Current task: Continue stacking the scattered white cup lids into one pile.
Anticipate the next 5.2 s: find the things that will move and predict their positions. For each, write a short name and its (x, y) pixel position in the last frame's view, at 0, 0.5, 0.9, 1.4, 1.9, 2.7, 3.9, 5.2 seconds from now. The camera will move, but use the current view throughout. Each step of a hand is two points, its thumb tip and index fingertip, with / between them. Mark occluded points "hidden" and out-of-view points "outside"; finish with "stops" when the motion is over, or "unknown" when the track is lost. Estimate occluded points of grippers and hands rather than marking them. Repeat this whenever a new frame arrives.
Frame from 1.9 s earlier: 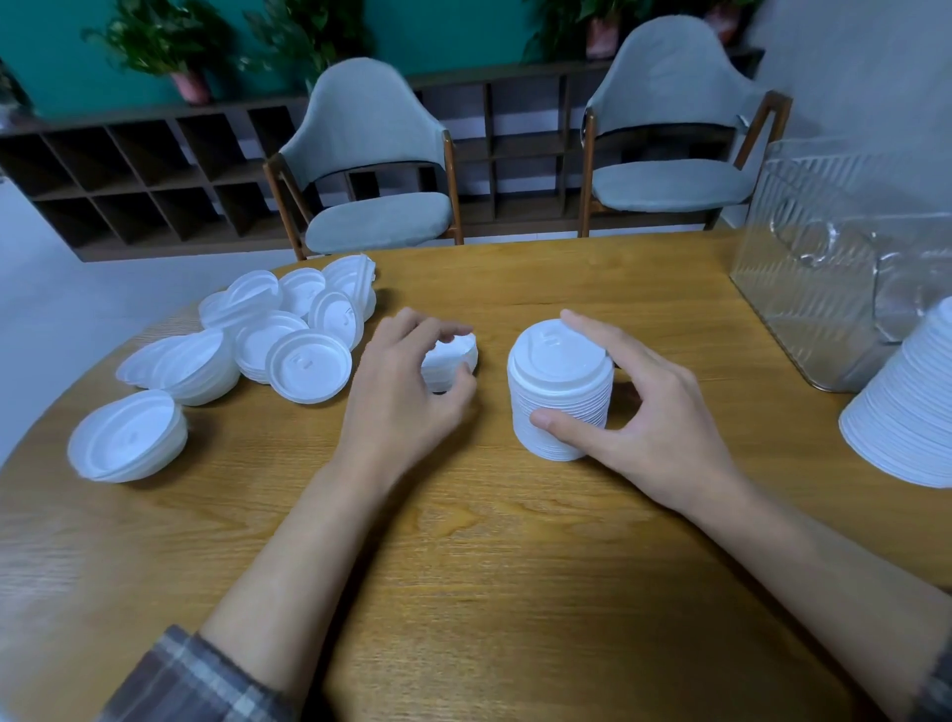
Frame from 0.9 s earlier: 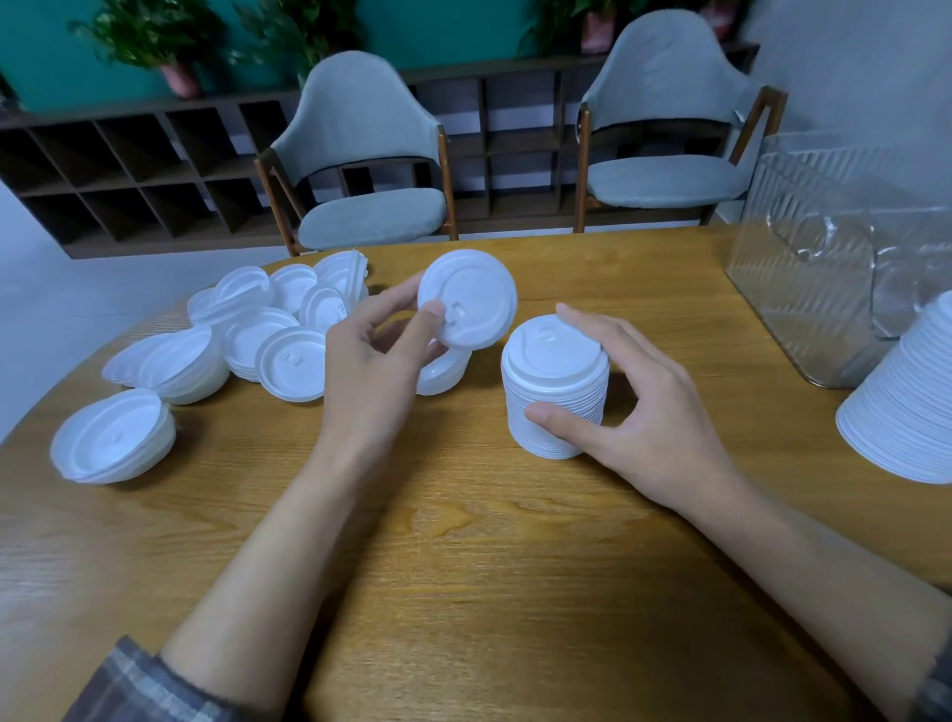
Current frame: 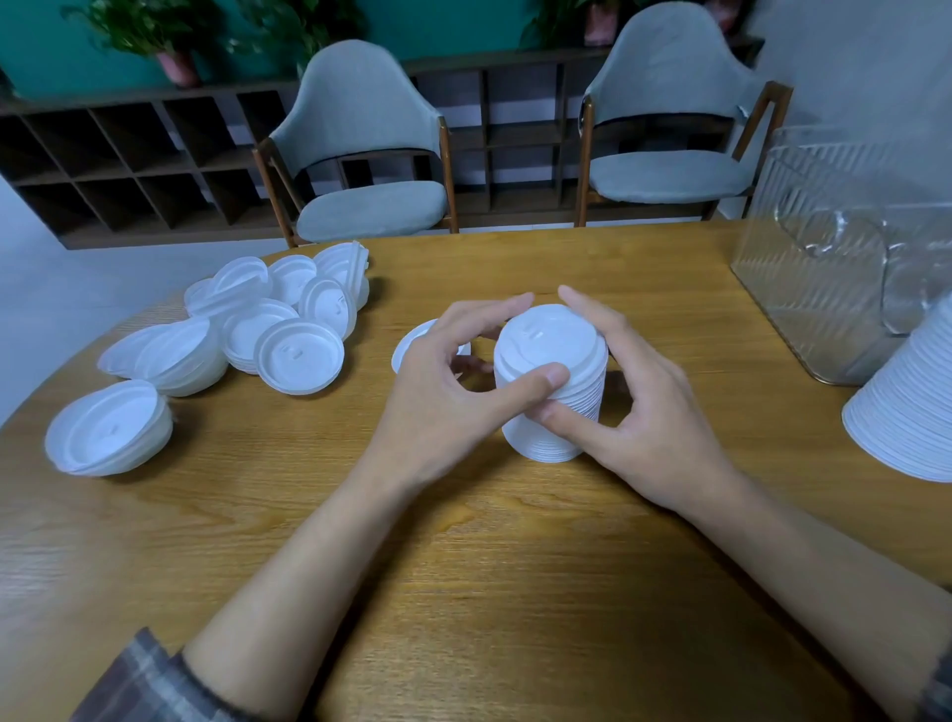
white cup lid: (418, 347) (418, 347) (445, 345) (461, 315) (530, 311) (559, 337) (560, 335) hidden
white cup lid: hidden hidden hidden (438, 356) (438, 356) (438, 356) (471, 296) (537, 345)
left hand: (551, 373)/(533, 306) (542, 378)/(518, 293) (459, 368)/(457, 334) (462, 332)/(454, 305) (495, 316)/(497, 278) (561, 363)/(522, 336) (454, 299)/(449, 275) (565, 370)/(532, 322)
right hand: (538, 409)/(562, 295) (532, 421)/(553, 310) (537, 411)/(562, 308) (538, 410)/(564, 307) (544, 394)/(584, 279) (545, 395)/(570, 293) (550, 386)/(571, 298) (516, 444)/(545, 301)

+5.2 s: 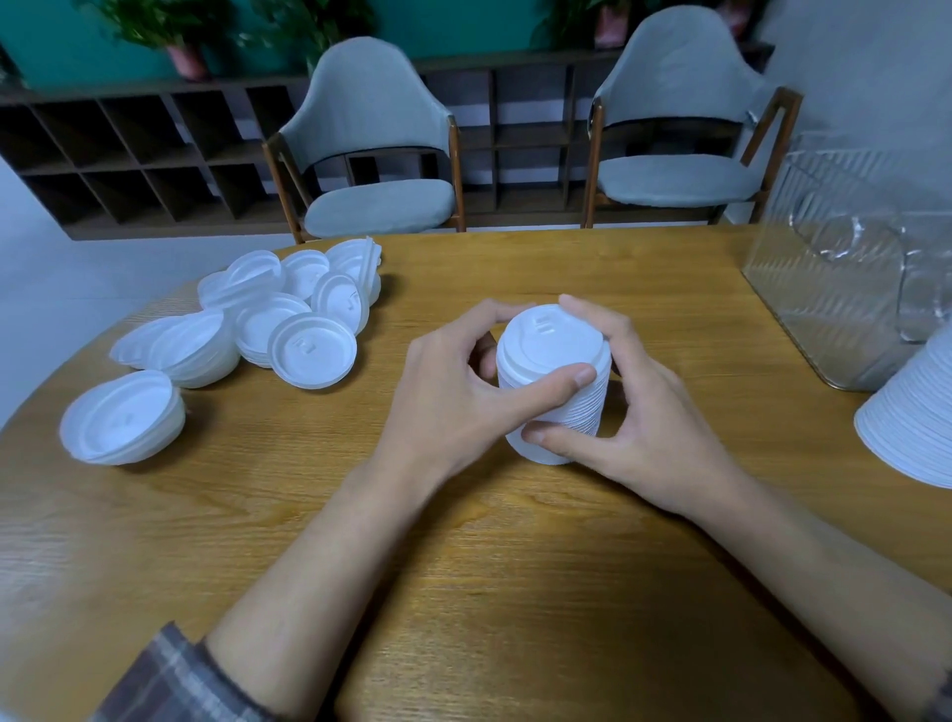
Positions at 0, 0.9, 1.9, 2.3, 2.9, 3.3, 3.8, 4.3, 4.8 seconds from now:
tall stack of white cup lids: (555, 387) (463, 378) (478, 362) (493, 358) (490, 356) (480, 357) stops
white cup lid: (553, 344) (495, 322) (495, 322) (495, 322) hidden hidden hidden hidden hidden
white cup lid: (312, 350) (292, 354) (376, 348) (374, 287) (470, 304) (473, 311) stops
white cup lid: hidden hidden hidden (360, 341) (360, 341) (360, 341) (360, 341) (372, 316) (378, 265)
left hand: (583, 369)/(550, 320) (350, 383)/(351, 354) (395, 386)/(400, 349) (356, 316)/(336, 263) (464, 315)/(453, 279) (488, 340)/(463, 286) (413, 334)/(409, 315) (402, 352)/(410, 307) (361, 288)/(361, 252)
right hand: (531, 442)/(563, 300) (446, 458)/(470, 315) (459, 384)/(489, 301) (463, 371)/(511, 302) (471, 363)/(513, 273) (465, 375)/(500, 273) (465, 382)/(494, 292) (465, 382)/(495, 291) (462, 367)/(495, 294)

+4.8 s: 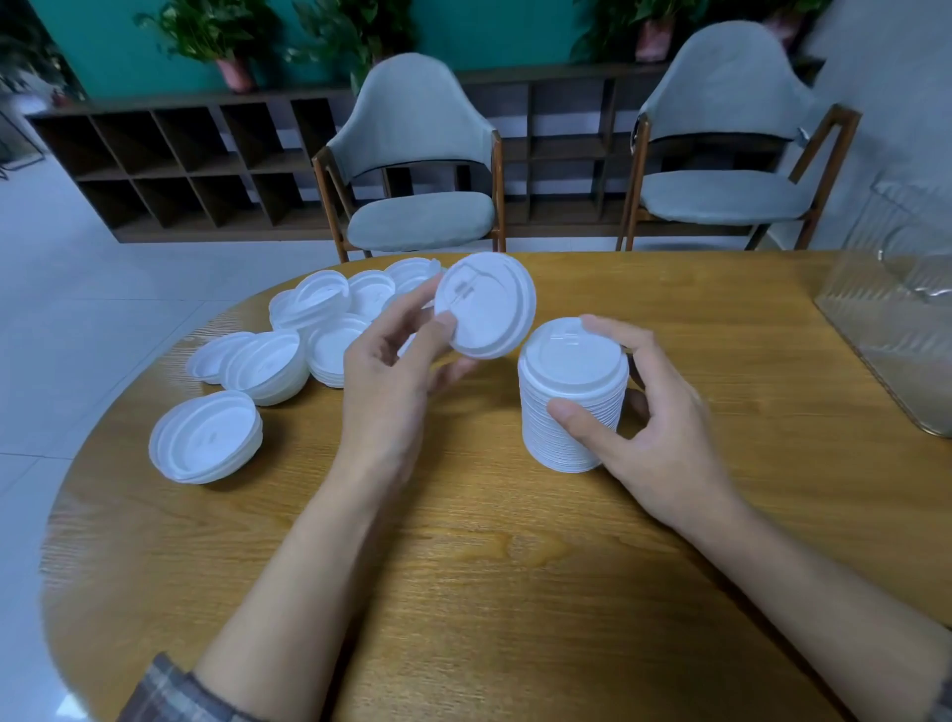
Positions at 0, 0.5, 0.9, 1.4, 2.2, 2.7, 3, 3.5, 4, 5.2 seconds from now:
tall stack of white cup lids: (573, 395) (550, 407) (548, 410) (527, 418) (460, 431) (540, 425) (634, 410) (647, 400) (645, 402) (640, 408)
white cup lid: (485, 305) (550, 359) (548, 367) (641, 358) (641, 358) (641, 358) (641, 358) (641, 358) (641, 358) hidden
small stack of white cup lids: (205, 436) (205, 436) (205, 436) (205, 436) (245, 438) (399, 422) (507, 390) (517, 364) (499, 368) (486, 379)
white cup lid: hidden hidden hidden hidden hidden hidden hidden hidden (513, 354) (650, 359)
left hand: (450, 319)/(451, 284) (494, 339)/(525, 318) (555, 382)/(542, 330) (490, 378)/(491, 336) (284, 452)/(262, 401) (422, 432)/(411, 386) (530, 399)/(503, 374) (551, 388)/(523, 307) (533, 391)/(499, 324) (659, 402)/(607, 320)
right hand: (555, 404)/(585, 329) (539, 428)/(578, 305) (538, 440)/(566, 327) (508, 505)/(539, 343) (443, 516)/(475, 352) (519, 514)/(554, 346) (606, 496)/(655, 334) (618, 486)/(672, 326) (610, 468)/(673, 322) (631, 427)/(656, 326)

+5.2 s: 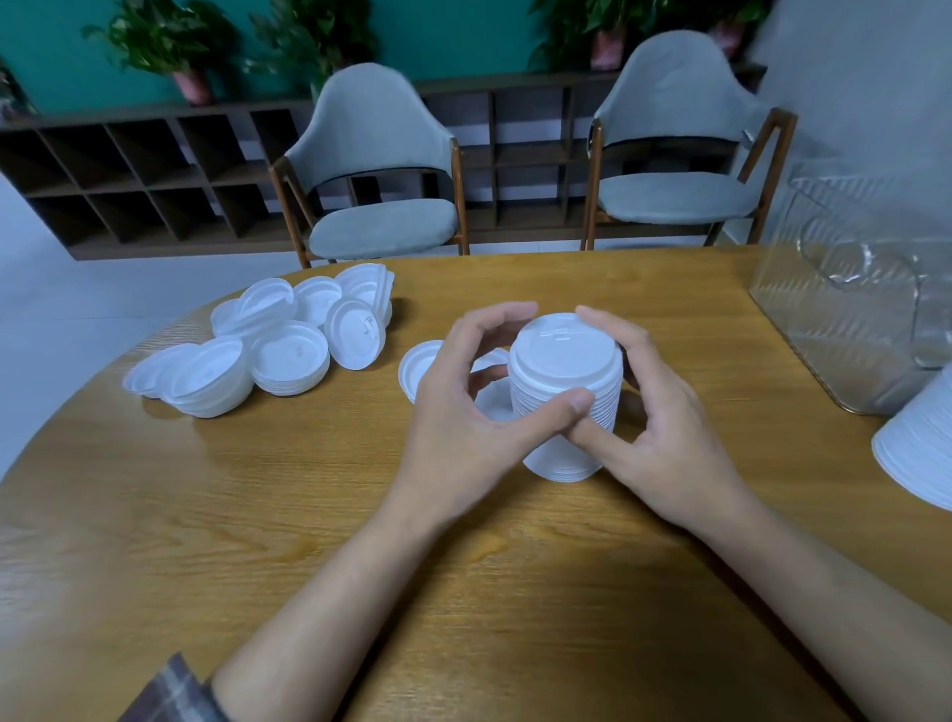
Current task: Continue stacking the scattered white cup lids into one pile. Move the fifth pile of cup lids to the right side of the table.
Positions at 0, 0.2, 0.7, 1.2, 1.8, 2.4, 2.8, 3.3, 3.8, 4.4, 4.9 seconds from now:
tall stack of white cup lids: (565, 399) (567, 400) (581, 393) (587, 392) (578, 395) (569, 395) (570, 396) (567, 395) (684, 432) outside outside
white cup lid: (497, 396) (497, 396) (489, 388) (485, 342) (494, 312) (567, 343) (570, 352) (565, 349) (701, 388) outside outside
left hand: (579, 391)/(530, 315) (573, 384)/(530, 319) (504, 420)/(498, 387) (468, 348)/(473, 329) (461, 326)/(456, 277) (550, 365)/(531, 310) (566, 383)/(540, 324) (581, 421)/(535, 325) (622, 501)/(594, 386) (808, 562)/(787, 468) (811, 510)/(811, 472)
right hand: (556, 418)/(578, 319) (544, 440)/(577, 323) (559, 440)/(594, 318) (570, 404)/(603, 313) (571, 396)/(592, 312) (563, 406)/(591, 301) (557, 417)/(588, 317) (545, 472)/(602, 323) (635, 512)/(726, 353) (937, 628)/outside outside

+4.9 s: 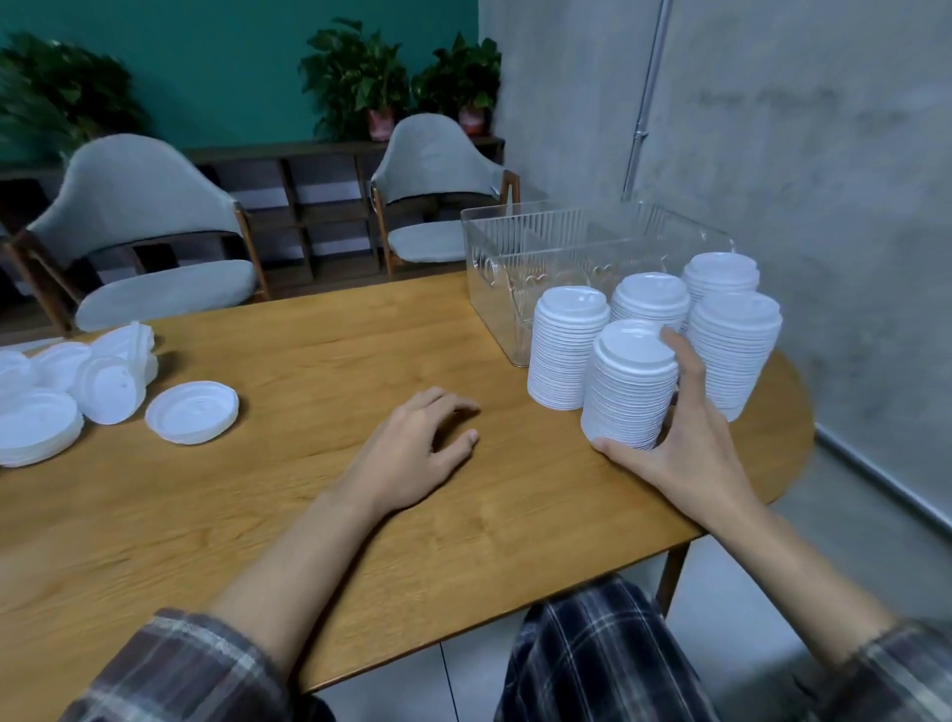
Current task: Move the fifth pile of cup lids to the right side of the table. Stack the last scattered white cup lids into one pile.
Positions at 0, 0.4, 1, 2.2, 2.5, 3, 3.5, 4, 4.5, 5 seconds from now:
white cup lid: hidden hidden hidden (185, 408) (175, 405) (244, 370) (271, 399) (278, 418) (280, 416) (286, 423)
white cup lid: hidden hidden hidden hidden hidden (151, 398) (171, 399) (180, 395) (216, 379) (263, 401)
left hand: (475, 430)/(478, 407) (468, 431)/(475, 409) (449, 443)/(460, 422) (186, 447)/(193, 411) (172, 442)/(189, 417) (259, 405)/(238, 402) (202, 414)/(205, 397) (200, 419)/(209, 390) (218, 404)/(177, 341) (262, 426)/(246, 391)
right hand: (595, 445)/(660, 331) (595, 440)/(682, 318) (610, 465)/(678, 390) (267, 444)/(272, 401) (248, 436)/(249, 398) (262, 372)/(269, 357) (264, 414)/(271, 379) (270, 443)/(276, 398) (273, 439)/(282, 380) (268, 439)/(282, 370)

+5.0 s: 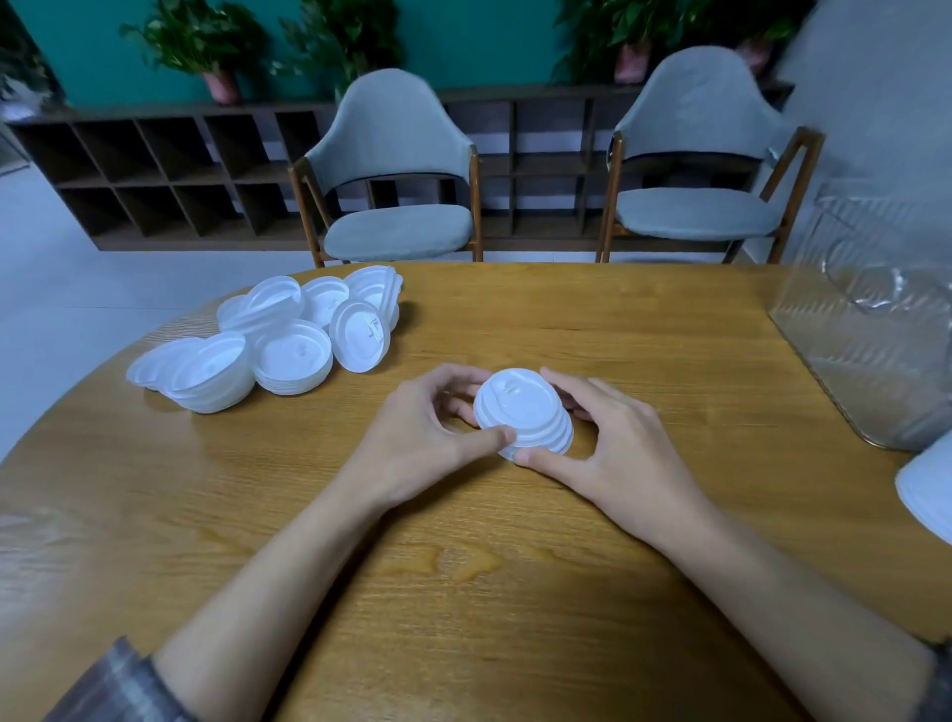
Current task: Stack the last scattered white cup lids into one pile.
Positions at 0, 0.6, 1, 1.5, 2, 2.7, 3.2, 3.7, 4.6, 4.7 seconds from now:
white cup lid: (359, 335) (359, 335) (359, 335) (381, 344) (454, 361) (508, 391) (524, 409) (528, 419) stops
left hand: (510, 434)/(497, 384) (517, 446)/(512, 399) (413, 363)/(416, 343) (388, 371)/(405, 362) (466, 389)/(451, 360) (469, 393)/(483, 363) (487, 407)/(505, 385) (498, 417)/(504, 394) (387, 366)/(382, 337) (371, 368)/(365, 335)
right hand: (515, 455)/(539, 366) (516, 464)/(539, 379) (517, 461)/(539, 368) (520, 460)/(533, 383) (515, 463)/(533, 383) (512, 462)/(543, 357) (514, 463)/(544, 367) (518, 460)/(544, 377) (514, 472)/(533, 389) (516, 471)/(532, 389)

